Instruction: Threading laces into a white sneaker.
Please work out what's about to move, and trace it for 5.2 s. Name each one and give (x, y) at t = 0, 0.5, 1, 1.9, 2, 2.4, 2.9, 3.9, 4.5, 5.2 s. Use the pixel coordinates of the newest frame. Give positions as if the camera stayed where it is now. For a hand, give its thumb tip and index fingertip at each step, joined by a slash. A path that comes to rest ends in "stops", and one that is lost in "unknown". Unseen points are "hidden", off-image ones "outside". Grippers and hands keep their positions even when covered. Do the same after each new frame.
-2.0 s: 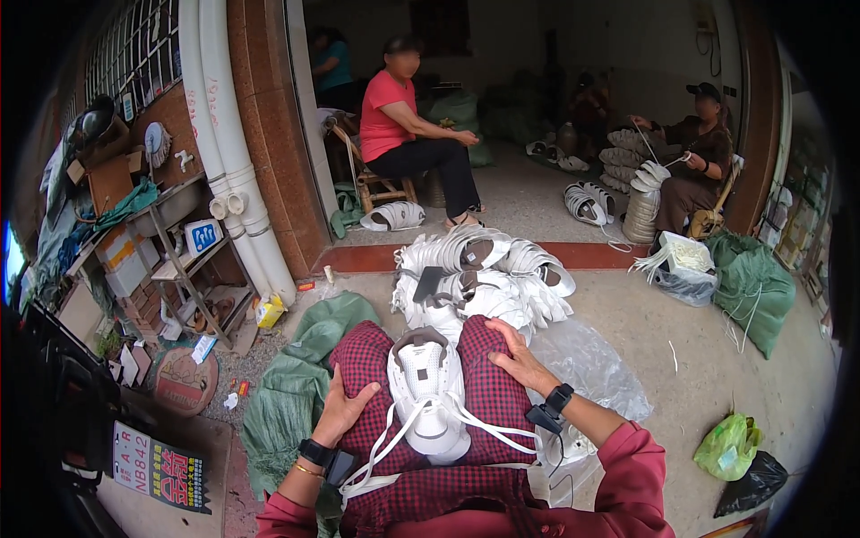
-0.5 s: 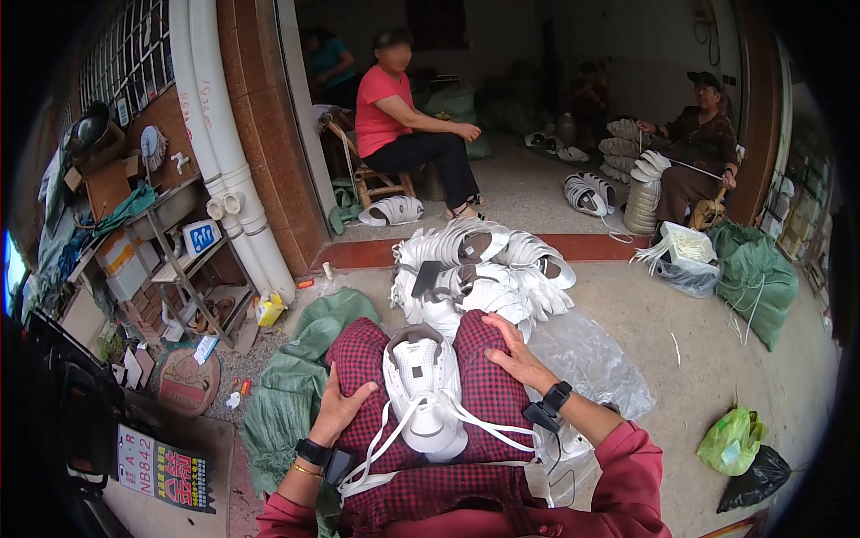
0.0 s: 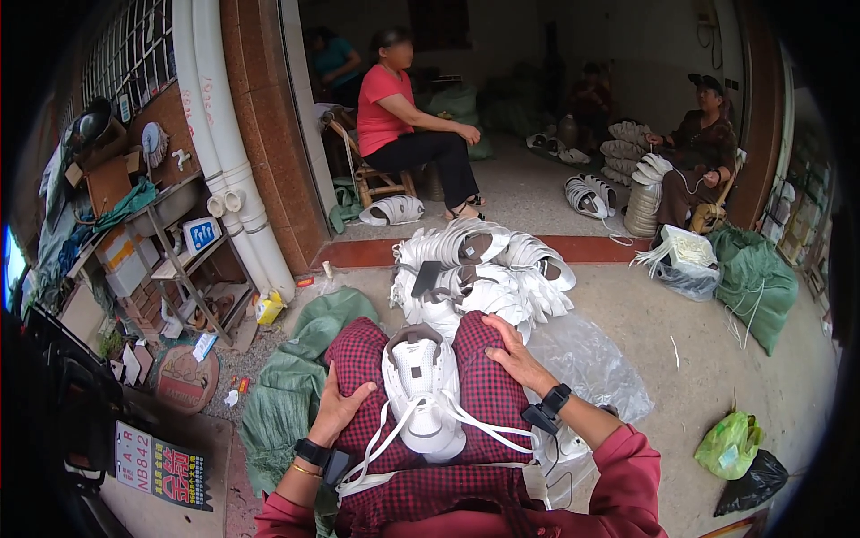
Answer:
left hand: (373, 386)/(335, 362) (374, 388)/(336, 363) (372, 386)/(335, 362) (359, 379)/(335, 364) stops

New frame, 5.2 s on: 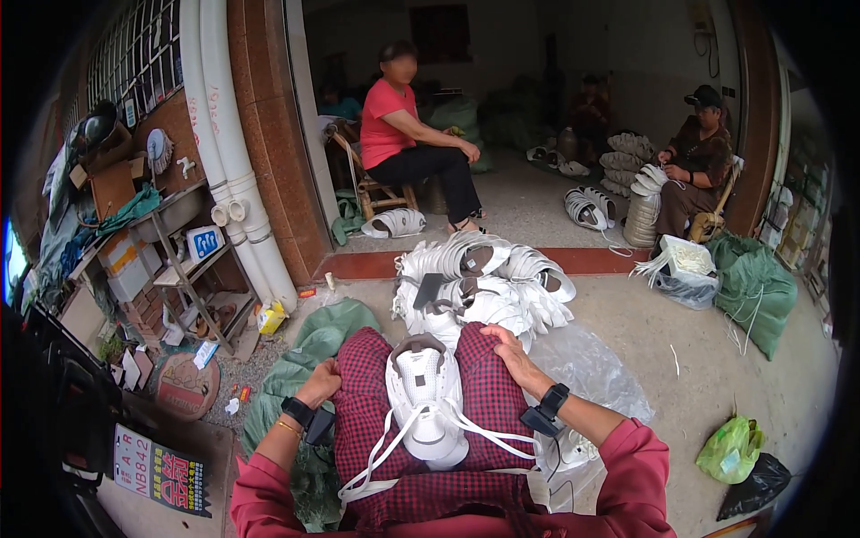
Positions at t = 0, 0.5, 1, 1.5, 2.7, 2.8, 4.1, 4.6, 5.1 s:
left hand: (345, 380)/(348, 367) (346, 388)/(347, 371) (338, 393)/(345, 375) (345, 407)/(340, 390) (318, 461)/(310, 444) (318, 455)/(311, 438) (381, 364)/(365, 336) stops

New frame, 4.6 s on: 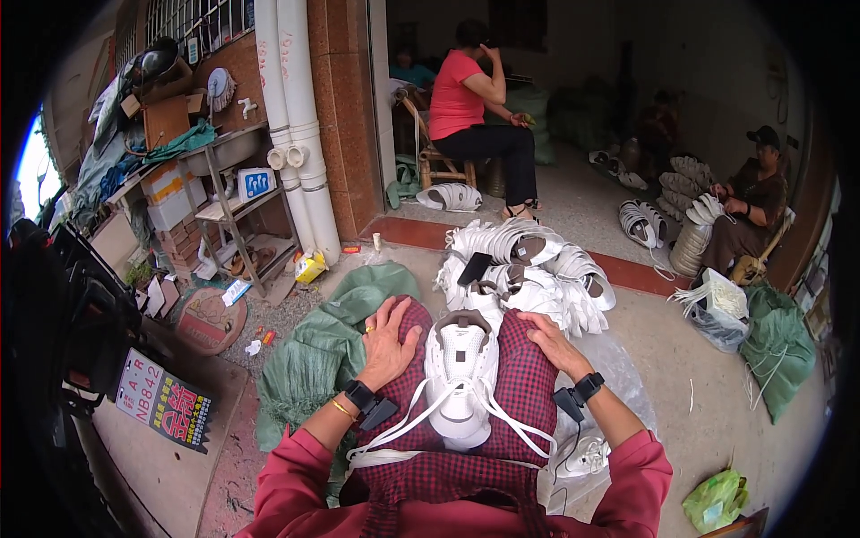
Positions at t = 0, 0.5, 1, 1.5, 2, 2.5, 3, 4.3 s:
left hand: (416, 331)/(407, 300) (418, 332)/(407, 300) (418, 333)/(407, 301) (413, 332)/(405, 300) (416, 333)/(407, 301) (393, 349)/(394, 326) (451, 335)/(447, 324) (433, 383)/(443, 365)

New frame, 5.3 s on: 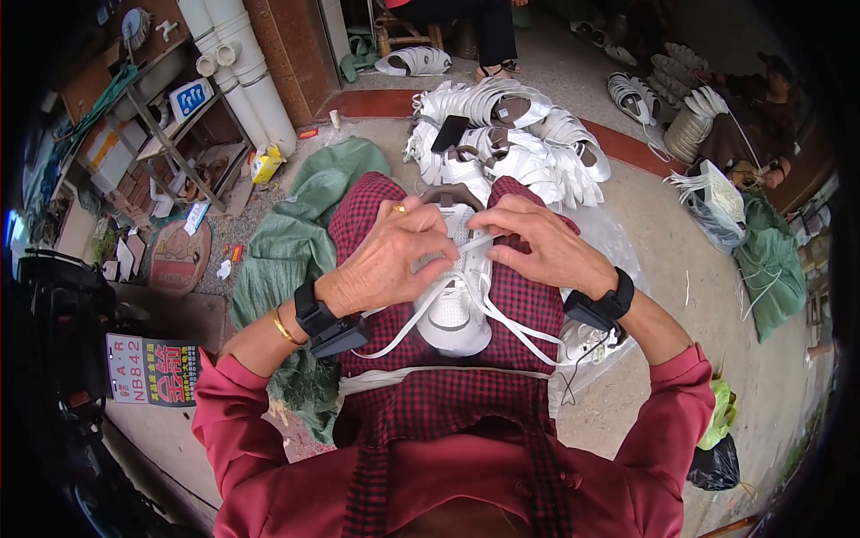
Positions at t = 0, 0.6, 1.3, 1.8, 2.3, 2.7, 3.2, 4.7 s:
white shoelace: (460, 269) (467, 280) (427, 266) (441, 269) (442, 272) (446, 272) (447, 274) (443, 266)
left hand: (438, 267)/(445, 258) (456, 276)/(464, 266) (147, 206)/(148, 192) (385, 242)/(391, 214) (408, 254)/(406, 221) (410, 270)/(404, 249) (405, 279)/(404, 262) (432, 300)/(422, 295)
right hand: (496, 258)/(482, 233) (482, 278)/(483, 250) (478, 260)/(471, 246) (484, 280)/(480, 270) (485, 277)/(480, 269) (489, 274)/(479, 260) (488, 278)/(487, 266) (468, 254)/(468, 240)

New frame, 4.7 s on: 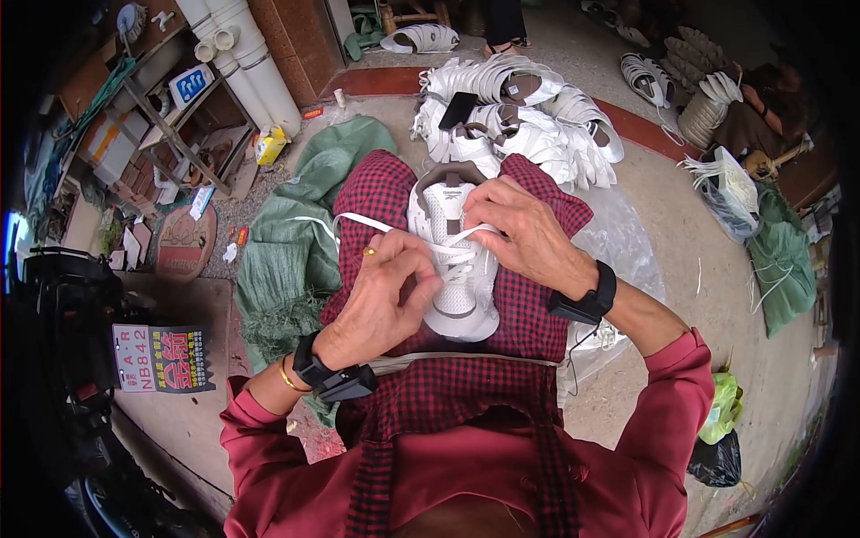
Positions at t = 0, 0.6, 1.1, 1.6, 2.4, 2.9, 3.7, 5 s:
left hand: (438, 284)/(427, 278) (432, 286)/(432, 264) (418, 260)/(406, 268) (380, 207)/(362, 165) (372, 250)/(362, 208) (350, 181)/(369, 209) (358, 214)/(357, 202) (405, 248)/(397, 225)
right hand: (476, 236)/(476, 222) (486, 231)/(489, 240) (669, 179)/(658, 201) (638, 204)/(644, 176) (545, 200)/(536, 162) (569, 187)/(572, 192) (536, 204)/(532, 194) (500, 240)/(508, 236)

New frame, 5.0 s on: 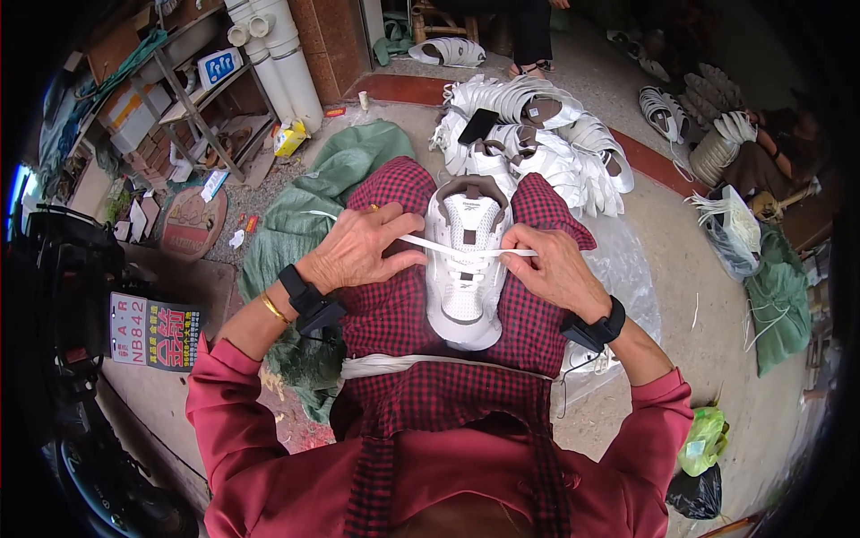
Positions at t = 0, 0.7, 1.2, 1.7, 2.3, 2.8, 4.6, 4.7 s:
white shoelace: (466, 257) (473, 257) (444, 279) (437, 286) (469, 260) stops
left hand: (417, 250)/(412, 228) (177, 192)/(180, 177) (63, 229)/(53, 197) unknown
right hand: (509, 253)/(516, 250) (619, 240)/(615, 230) (718, 241)/(715, 234) (775, 275)/(775, 262) (530, 234)/(526, 232) (506, 249)/(517, 249) (513, 223)/(484, 198) (505, 216)/(477, 191)

